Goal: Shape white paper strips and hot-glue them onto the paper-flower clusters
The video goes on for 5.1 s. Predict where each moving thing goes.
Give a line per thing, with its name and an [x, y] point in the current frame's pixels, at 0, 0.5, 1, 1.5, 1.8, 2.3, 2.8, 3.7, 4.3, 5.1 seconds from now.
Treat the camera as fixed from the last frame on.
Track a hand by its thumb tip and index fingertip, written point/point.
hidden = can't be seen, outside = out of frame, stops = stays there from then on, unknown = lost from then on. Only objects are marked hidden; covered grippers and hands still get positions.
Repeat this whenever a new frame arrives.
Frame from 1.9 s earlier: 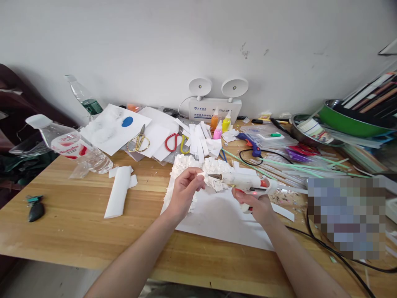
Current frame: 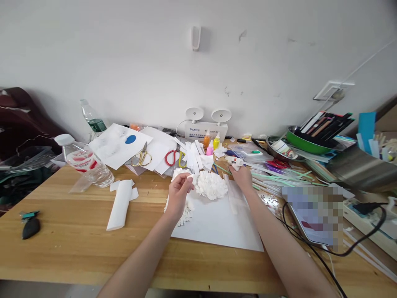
left hand: [191, 177]/[191, 178] [191, 184]/[193, 183] [186, 203]/[187, 206] [185, 201]/[186, 205] [185, 201]/[184, 204] [182, 200]/[185, 204] [184, 202]/[186, 204] [186, 206]/[189, 204] stops
right hand: [230, 166]/[234, 167] [240, 176]/[251, 169] [246, 175]/[253, 168] [247, 175]/[251, 168] stops

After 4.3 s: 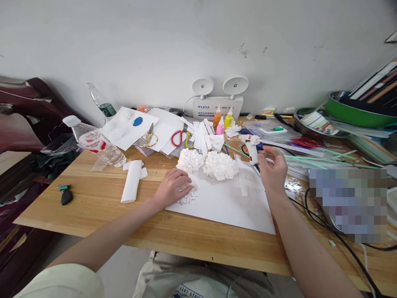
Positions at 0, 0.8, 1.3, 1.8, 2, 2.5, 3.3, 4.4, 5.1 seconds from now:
left hand: [191, 186]/[191, 183] [189, 184]/[193, 182] [189, 185]/[187, 186] [188, 187]/[193, 184] [188, 187]/[192, 184] [190, 185]/[192, 184] [192, 184]/[193, 183] [182, 179]/[188, 171] [171, 173]/[183, 166]
right hand: [259, 155]/[263, 148] [259, 155]/[263, 148] [260, 155]/[263, 148] [260, 155]/[263, 148] [260, 155]/[262, 148] [260, 155]/[261, 149] [261, 155]/[261, 149] [227, 171]/[223, 169] [238, 181]/[239, 177]

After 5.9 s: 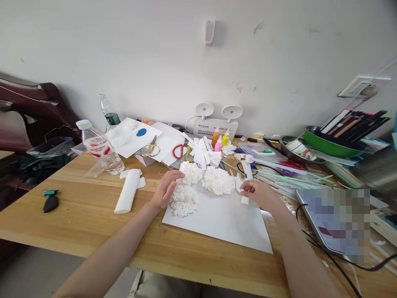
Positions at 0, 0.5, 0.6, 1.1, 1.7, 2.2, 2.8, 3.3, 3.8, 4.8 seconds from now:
white paper strip: [241, 187] [245, 195] [246, 195] [216, 201] [212, 185] [209, 191] [210, 192] [212, 192] stops
left hand: [175, 182]/[186, 178] [175, 183]/[186, 179] [176, 183]/[187, 180] [206, 183]/[216, 187] [204, 185]/[200, 192] [204, 191]/[200, 198] [206, 191]/[204, 198] [211, 190]/[211, 194] [209, 187]/[212, 191] [213, 191]/[218, 194]
right hand: [241, 192]/[241, 192] [239, 188]/[244, 192] [240, 186]/[244, 188] [228, 191]/[228, 187] [224, 183]/[220, 180] [216, 192]/[216, 193] [216, 193]/[215, 195] [217, 193]/[217, 195] [216, 193]/[216, 193] [216, 193]/[217, 190]

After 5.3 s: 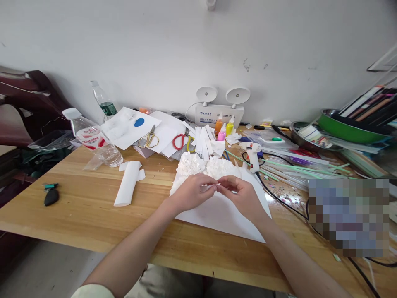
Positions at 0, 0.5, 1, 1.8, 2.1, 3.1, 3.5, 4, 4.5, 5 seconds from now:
left hand: [216, 187]/[220, 190] [218, 186]/[221, 191] [216, 179]/[220, 191] [218, 182]/[221, 189] [216, 177]/[220, 191] [217, 182]/[218, 186] [215, 182]/[215, 187] [216, 183]/[220, 186] [217, 184]/[222, 186] [216, 180]/[217, 184]

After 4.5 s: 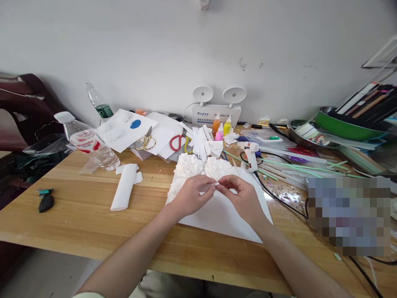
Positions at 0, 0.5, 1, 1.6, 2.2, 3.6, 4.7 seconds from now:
left hand: [215, 186]/[220, 188] [213, 182]/[215, 185] [213, 183]/[216, 184] [212, 182]/[213, 188] [214, 185]/[219, 189] [213, 184]/[218, 185] [212, 186]/[220, 174]

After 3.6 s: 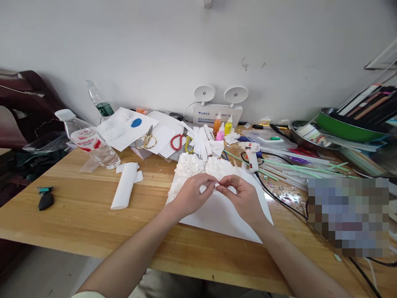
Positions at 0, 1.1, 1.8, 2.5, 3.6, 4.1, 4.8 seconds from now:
left hand: [214, 184]/[219, 185] [214, 186]/[222, 174] [213, 183]/[216, 187] [213, 182]/[214, 186] [216, 182]/[221, 185] [216, 182]/[217, 187] [217, 183]/[221, 185]

